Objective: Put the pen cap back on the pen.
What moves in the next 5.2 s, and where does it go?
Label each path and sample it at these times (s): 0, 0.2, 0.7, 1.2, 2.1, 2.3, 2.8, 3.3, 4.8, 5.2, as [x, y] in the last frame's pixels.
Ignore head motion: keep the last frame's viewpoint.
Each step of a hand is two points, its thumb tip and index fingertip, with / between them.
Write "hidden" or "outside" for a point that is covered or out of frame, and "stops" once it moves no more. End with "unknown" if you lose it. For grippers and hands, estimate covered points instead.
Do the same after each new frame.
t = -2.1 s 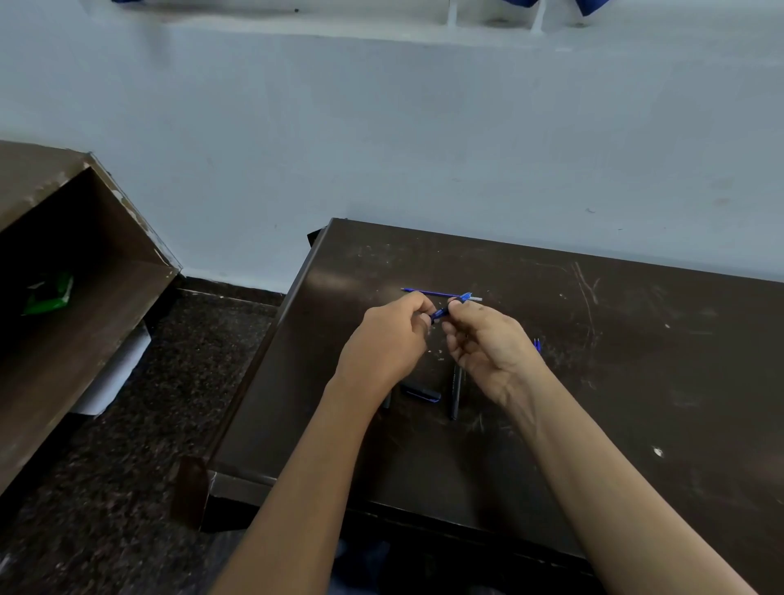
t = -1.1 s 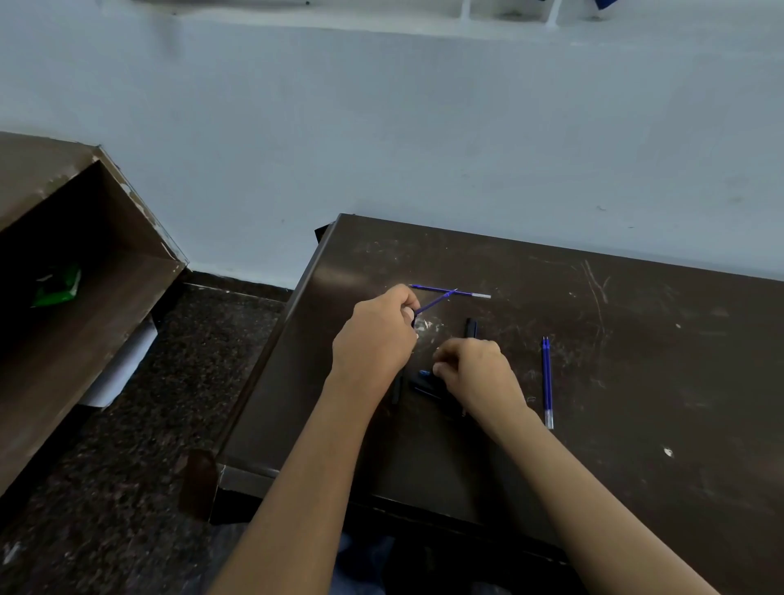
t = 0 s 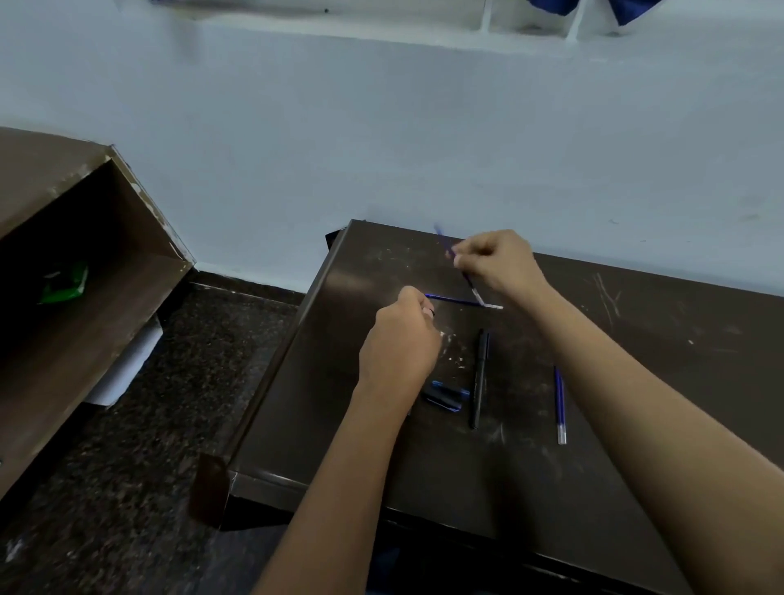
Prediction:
blue pen tip section: [451, 389] [451, 389] [451, 389] [451, 389] [451, 389] [451, 389] [451, 389] [451, 389] [438, 388] [471, 329]
blue ink cartridge: [459, 264] [449, 308] [453, 306] [450, 297] [451, 295] [468, 299] stops
blue ink cartridge: [559, 402] [559, 402] [559, 402] [559, 402] [559, 402] [559, 402] [559, 402] [597, 409] [486, 300] [495, 301]
left hand: [422, 304]/[429, 304] [421, 304]/[430, 307] [420, 306]/[426, 309] [420, 307]/[427, 311] [424, 308]/[429, 311] [425, 313]/[422, 311] [440, 317]/[442, 322] [437, 336]/[438, 339] [431, 304]/[445, 316] [437, 302]/[448, 312]
right hand: [460, 262]/[450, 258] [461, 307]/[448, 305] [460, 304]/[455, 285] [462, 295]/[453, 291] [461, 291]/[454, 283] [475, 295]/[469, 286] [547, 380]/[576, 386] [547, 383]/[571, 397] [443, 383]/[444, 371] [473, 333]/[467, 326]

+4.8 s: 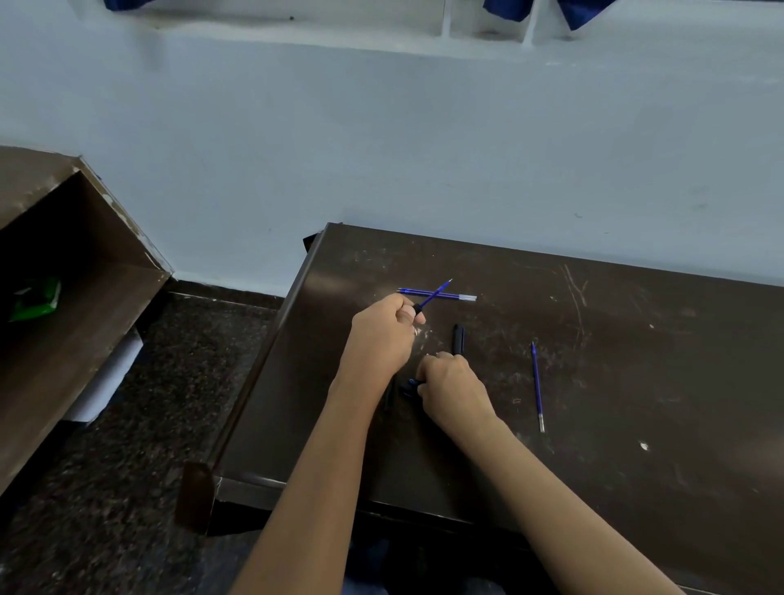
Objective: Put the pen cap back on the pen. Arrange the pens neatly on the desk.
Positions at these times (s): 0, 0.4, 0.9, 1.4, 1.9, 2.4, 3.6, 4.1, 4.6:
black pen barrel: [415, 310] [419, 310] [449, 313] [458, 312] [467, 313] [460, 308] [449, 318] [451, 321] [433, 324]
blue pen tip section: [415, 383] [443, 324] [514, 276] [523, 272] [503, 282] [495, 288] [487, 297] [483, 302] [479, 299]
blue ink cartridge: [434, 296] [440, 296] [486, 298] [500, 299] hidden hidden hidden hidden hidden
left hand: [403, 302]/[418, 313] [408, 300]/[420, 309] [442, 303]/[459, 320] [446, 300]/[462, 317] [458, 294]/[475, 334] [460, 306]/[462, 319] [446, 294]/[451, 316] [449, 300]/[452, 329] [457, 320]/[448, 322]
right hand: [421, 378]/[421, 366] [446, 328]/[441, 321] [511, 267]/[504, 269] [518, 262]/[511, 261] [499, 275]/[490, 269] [485, 284]/[481, 277] [467, 296]/[465, 291] [464, 302]/[456, 300] [459, 299]/[452, 302]

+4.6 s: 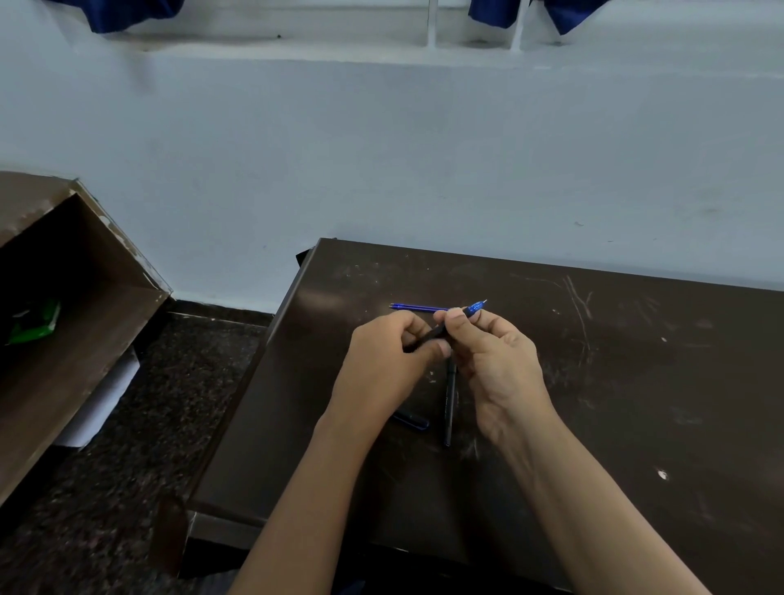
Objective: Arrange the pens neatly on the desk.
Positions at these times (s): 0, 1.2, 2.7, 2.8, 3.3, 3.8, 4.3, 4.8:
black pen barrel: [420, 341] [404, 329] [405, 339] [406, 342] [427, 352] [422, 338] [428, 358] [428, 374]
blue pen tip section: [467, 313] [430, 306] [434, 330] [437, 333] hidden hidden hidden hidden
black pen cap: [412, 421] [412, 421] [474, 322] [476, 323] [459, 342] [450, 313] [435, 334] [429, 353]
left hand: [446, 336]/[436, 338] [404, 328]/[418, 344] [399, 333]/[414, 342] [399, 338]/[417, 347] [426, 350]/[435, 367] [419, 342]/[436, 350] [408, 382]/[393, 350] [392, 381]/[377, 353]
right hand: [446, 313]/[441, 317] [444, 328]/[429, 318] [495, 329]/[473, 318] [495, 329]/[473, 317] [464, 348]/[444, 341] [451, 328]/[472, 299] [419, 364]/[421, 377] [420, 378]/[433, 376]

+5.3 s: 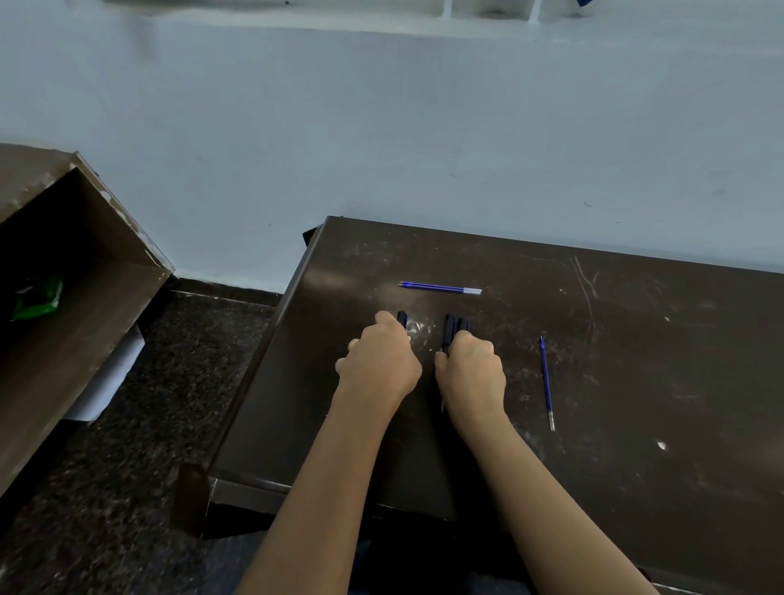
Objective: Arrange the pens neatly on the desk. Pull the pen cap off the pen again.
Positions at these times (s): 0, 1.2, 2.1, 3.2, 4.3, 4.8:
black pen barrel: [446, 350] hidden hidden [444, 384] stops
black pen barrel: hidden hidden [397, 307] [421, 318] [387, 323] [386, 316]
black pen cap: [402, 319] [401, 323] [403, 283] [445, 316] [451, 320] [406, 384]
left hand: [407, 357]/[389, 329] [394, 350]/[379, 325] [398, 301]/[395, 309] [439, 296]/[419, 315] [376, 316]/[370, 334] [382, 307]/[382, 316]
right hand: [440, 349]/[451, 354] [416, 340]/[433, 336] [387, 361]/[392, 340] [444, 295]/[443, 319] [456, 321]/[447, 319] [408, 376]/[411, 366]

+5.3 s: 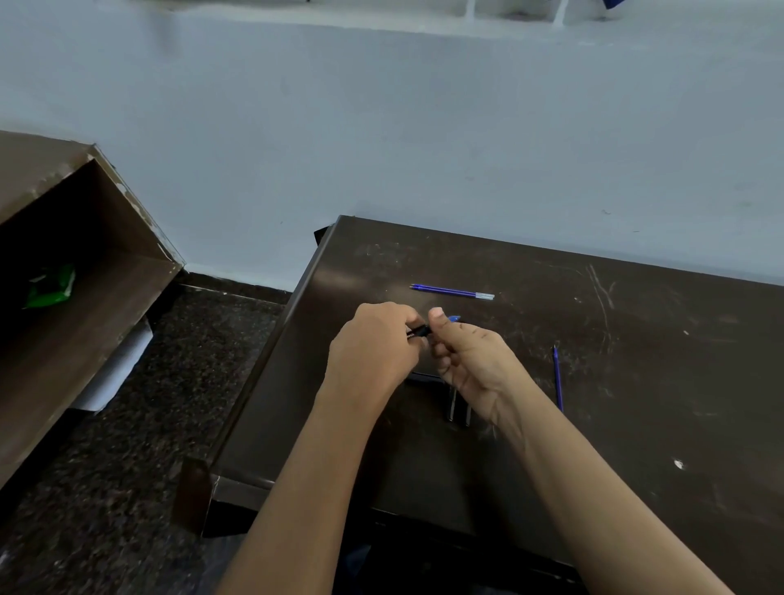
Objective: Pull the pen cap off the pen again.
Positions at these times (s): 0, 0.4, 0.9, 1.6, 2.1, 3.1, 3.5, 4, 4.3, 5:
black pen barrel: [413, 332] [428, 336] [443, 324] [442, 323] [448, 325] [445, 328] [399, 323] [392, 313] [396, 319] [421, 342]
blue pen tip section: [443, 323] [461, 330] [476, 315] [481, 308] [478, 314] [475, 318] [537, 295] [414, 361] [430, 365] [430, 365]
blue ink cartridge: hidden hidden hidden hidden hidden hidden [425, 314] [409, 296] [413, 302] [441, 319]
left hand: [426, 331]/[421, 333] [439, 334]/[430, 351] [441, 313]/[443, 354] [449, 326]/[442, 323] [442, 315]/[439, 326] [434, 322]/[445, 320] [384, 319]/[404, 318] [375, 313]/[397, 304] [383, 323]/[400, 311] [419, 354]/[426, 334]
right hand: [427, 310]/[426, 334] [435, 321]/[438, 332] [448, 317]/[443, 309] [462, 306]/[458, 303] [456, 309]/[454, 313] [457, 322]/[452, 305] [521, 296]/[526, 278] [429, 359]/[414, 349] [424, 344]/[414, 334] [430, 328]/[423, 325]

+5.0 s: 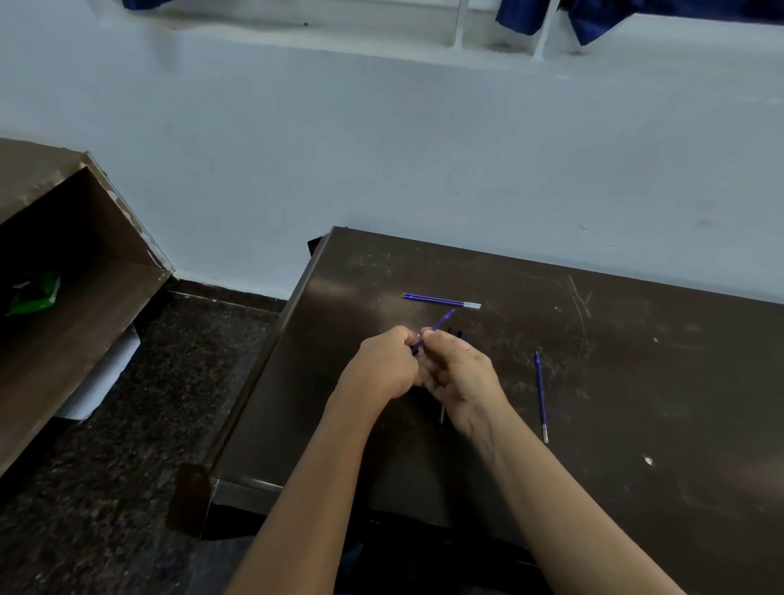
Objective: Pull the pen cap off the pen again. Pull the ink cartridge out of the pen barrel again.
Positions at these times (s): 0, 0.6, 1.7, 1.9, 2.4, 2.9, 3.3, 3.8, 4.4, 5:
black pen barrel: [414, 348] [414, 336] [412, 338] [412, 337] [408, 332] [418, 325] [416, 331] [420, 331] [406, 324] [404, 312]
blue ink cartridge: [435, 328] [417, 301] [422, 300] [421, 299] [447, 309] stops
blue ink cartridge: [541, 395] [541, 395] [541, 395] [541, 395] [541, 395] [546, 360] [526, 411] [495, 300] [439, 294] [427, 281]
left hand: [413, 360]/[418, 341] [413, 353]/[418, 334] [409, 352]/[414, 334] [410, 355]/[412, 333] [401, 338]/[400, 331] [409, 329]/[418, 324] [406, 338]/[416, 330] [412, 344]/[422, 332] [395, 324]/[412, 324] [393, 317]/[411, 310]
right hand: [423, 336]/[416, 333] [440, 302]/[431, 299] [440, 298]/[430, 295] [441, 298]/[429, 295] [446, 297]/[444, 290] [534, 384]/[553, 374] [525, 388]/[533, 382] [491, 295]/[499, 285] [433, 316]/[424, 311] [438, 363]/[417, 348]

